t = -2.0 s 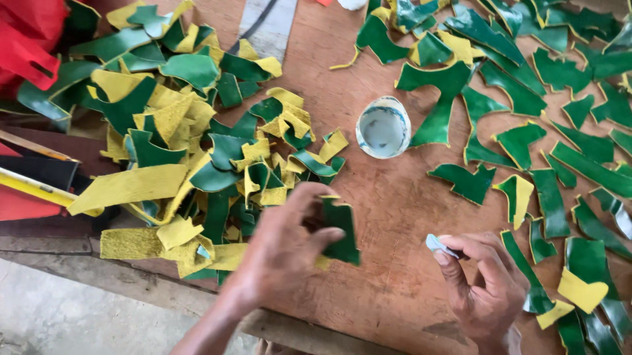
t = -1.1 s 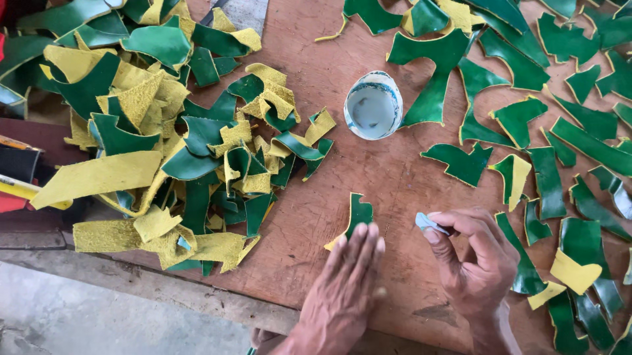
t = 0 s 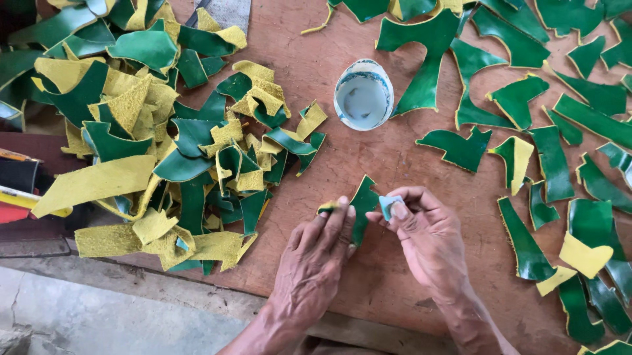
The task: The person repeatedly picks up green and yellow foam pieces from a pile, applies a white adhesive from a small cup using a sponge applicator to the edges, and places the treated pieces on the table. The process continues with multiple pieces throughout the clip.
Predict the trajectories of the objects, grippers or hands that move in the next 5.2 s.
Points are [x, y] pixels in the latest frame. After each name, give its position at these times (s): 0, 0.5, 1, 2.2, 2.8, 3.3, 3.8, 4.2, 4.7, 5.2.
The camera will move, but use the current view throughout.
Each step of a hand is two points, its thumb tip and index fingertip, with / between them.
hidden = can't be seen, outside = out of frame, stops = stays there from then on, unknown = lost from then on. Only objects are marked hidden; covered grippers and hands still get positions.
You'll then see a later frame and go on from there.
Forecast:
small light blue sponge applicator: [390, 205] [394, 204] [397, 196] [360, 102] [380, 96] [379, 192] [380, 199] [373, 172] [383, 236] [371, 219]
L-shaped green and yellow foam piece: [361, 207] [364, 203] [372, 222] [370, 211] [369, 209] [369, 212] [368, 212] [370, 210] [376, 209] [372, 205]
left hand: [346, 250]/[350, 208] [371, 234]/[357, 170] [336, 246]/[349, 228] [342, 254]/[356, 222] [341, 267]/[359, 226] [339, 263]/[357, 224] [337, 262]/[355, 224] [341, 264]/[354, 227] [348, 260]/[358, 226] [334, 265]/[353, 230]
right hand: [402, 205]/[392, 194] [405, 208]/[399, 195] [406, 200]/[401, 186] [364, 101]/[354, 94] [381, 103]/[385, 92] [385, 201]/[385, 191] [382, 196]/[377, 187] [376, 185]/[377, 175] [393, 235]/[385, 224] [385, 226]/[372, 217]

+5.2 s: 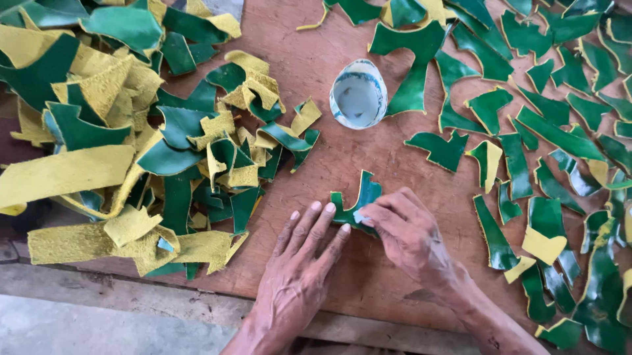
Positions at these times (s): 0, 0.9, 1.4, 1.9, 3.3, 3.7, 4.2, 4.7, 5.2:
small light blue sponge applicator: [360, 216] [335, 222] [349, 220] [348, 220] [350, 212] [349, 212] [378, 226] [385, 233] [394, 187]
L-shaped green and yellow foam piece: [361, 202] [363, 186] [378, 188] [377, 189] [378, 186] [378, 186] [380, 203] [381, 205] [382, 208]
left hand: [322, 263]/[345, 227] [316, 256]/[327, 230] [306, 228]/[318, 171] [320, 229]/[338, 167] [345, 224]/[318, 153] [343, 222]/[339, 162] [344, 223]/[320, 154] [349, 227]/[323, 155] [353, 227]/[331, 158]
right hand: [373, 223]/[364, 213] [363, 223]/[340, 213] [366, 221]/[349, 210] [369, 222]/[354, 207] [368, 212]/[355, 201] [373, 217]/[357, 203] [395, 227]/[383, 218] [408, 236]/[390, 228] [399, 198]/[401, 184]

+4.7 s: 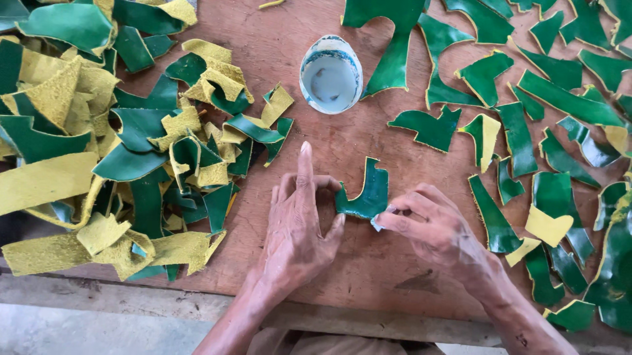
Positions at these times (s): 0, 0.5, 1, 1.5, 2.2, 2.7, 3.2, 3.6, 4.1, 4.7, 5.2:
small light blue sponge applicator: [378, 223] [383, 173] [362, 209] [367, 161] [376, 199] [386, 219] [362, 190] [390, 222] [381, 165] [383, 133] [374, 200]
left hand: [338, 219]/[299, 146] [342, 219]/[308, 148] [341, 218]/[308, 147] [341, 221]/[308, 149] [342, 217]/[310, 148] [343, 219]/[310, 148] [343, 220]/[313, 150] stops
right hand: [404, 223]/[382, 218] [391, 184]/[390, 170] [374, 205]/[363, 193] [385, 168]/[371, 159] [391, 207]/[377, 196] [415, 225]/[387, 216] [382, 194]/[365, 183] [412, 224]/[394, 217] [387, 172]/[383, 160] [387, 140]/[389, 127] [381, 209]/[379, 196]

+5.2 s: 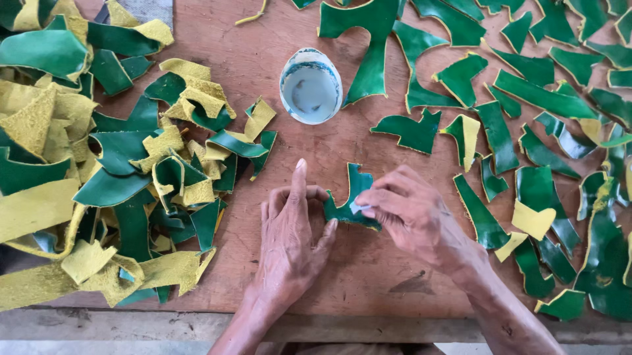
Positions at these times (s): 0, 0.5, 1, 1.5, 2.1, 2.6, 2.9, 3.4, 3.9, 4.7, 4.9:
small light blue sponge applicator: [358, 206] [375, 163] [368, 184] [380, 185] [370, 156] [403, 207] [405, 229] [401, 240] [407, 253] stops
L-shaped green and yellow foam piece: [354, 200] [356, 208] [355, 206] [354, 204] [354, 206] [359, 208] [369, 208] [372, 210] [399, 202] [440, 14] [448, 14]
left hand: [331, 227]/[297, 162] [329, 229]/[294, 164] [329, 228]/[295, 164] [326, 227]/[293, 163] [327, 229]/[293, 164] [334, 233]/[320, 175] [339, 232]/[336, 174] [337, 236]/[366, 185] [366, 231]/[394, 185] [429, 16]/outside [440, 37]/outside
right hand: [366, 215]/[362, 202] [382, 167]/[381, 155] [373, 192]/[372, 177] [386, 194]/[385, 181] [374, 160]/[377, 147] [406, 213]/[409, 198] [410, 233]/[413, 220] [404, 245]/[410, 232] [409, 257]/[418, 245] [399, 257]/[413, 248] [402, 253]/[417, 245]

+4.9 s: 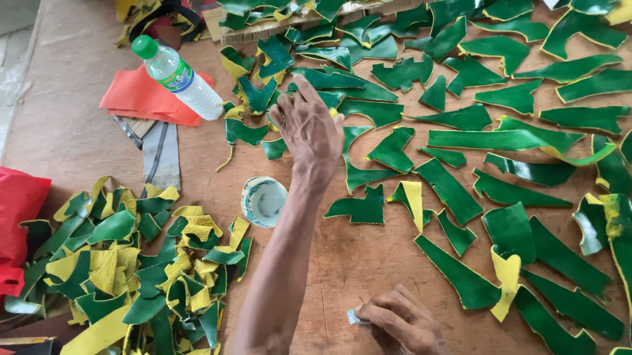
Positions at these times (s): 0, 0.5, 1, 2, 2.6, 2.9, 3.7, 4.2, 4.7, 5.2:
small light blue sponge applicator: [354, 317] [342, 307] [310, 304] [303, 306] [334, 299] [327, 318] [344, 316] [339, 308] [324, 277] [330, 307]
L-shaped green and yellow foam piece: [332, 104] [295, 108] stops
long curled green and yellow foam piece: [199, 231] [199, 231] [199, 231] [162, 226] [283, 295] [313, 301] [315, 302] [325, 302] [323, 267] [323, 331]
left hand: [340, 118]/[292, 72] [300, 271]/[300, 258] [196, 260]/[175, 242] [138, 254]/[117, 234] [237, 326]/[233, 315] [282, 319]/[277, 325] [283, 305]/[283, 282] [304, 330]/[303, 282] [313, 323]/[313, 272] [339, 276]/[324, 229]
right hand: [361, 316]/[361, 306] [350, 311]/[348, 298] [318, 306]/[311, 295] [310, 310]/[306, 299] [338, 308]/[339, 288] [335, 334]/[326, 313] [347, 321]/[341, 308] [344, 316]/[338, 300] [332, 284]/[327, 264] [336, 319]/[331, 299]

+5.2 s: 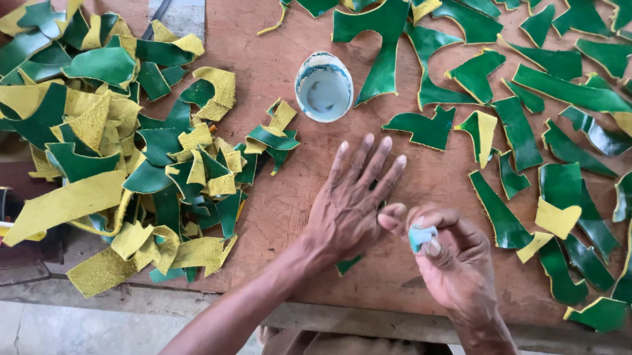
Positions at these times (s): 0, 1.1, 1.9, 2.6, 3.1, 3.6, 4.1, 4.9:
small light blue sponge applicator: [422, 237] [386, 256] [390, 207] [400, 182] [333, 93] [316, 96] [355, 162] [356, 168]
long curled green and yellow foam piece: [350, 259] [343, 253] [364, 209] [358, 202] [366, 205] [354, 194] [351, 194] [349, 199]
left hand: [401, 209]/[398, 158] [328, 217]/[319, 208] [339, 229]/[341, 210] [352, 269]/[353, 226] [342, 269]/[355, 234] [343, 266]/[350, 225] [342, 263]/[351, 223] [340, 267]/[352, 230]
right hand: [430, 250]/[422, 230] [391, 261]/[390, 251] [400, 211]/[390, 195] [408, 187]/[403, 171] [339, 93]/[325, 86] [327, 98]/[319, 88] [357, 170]/[357, 162] [363, 177]/[357, 169]

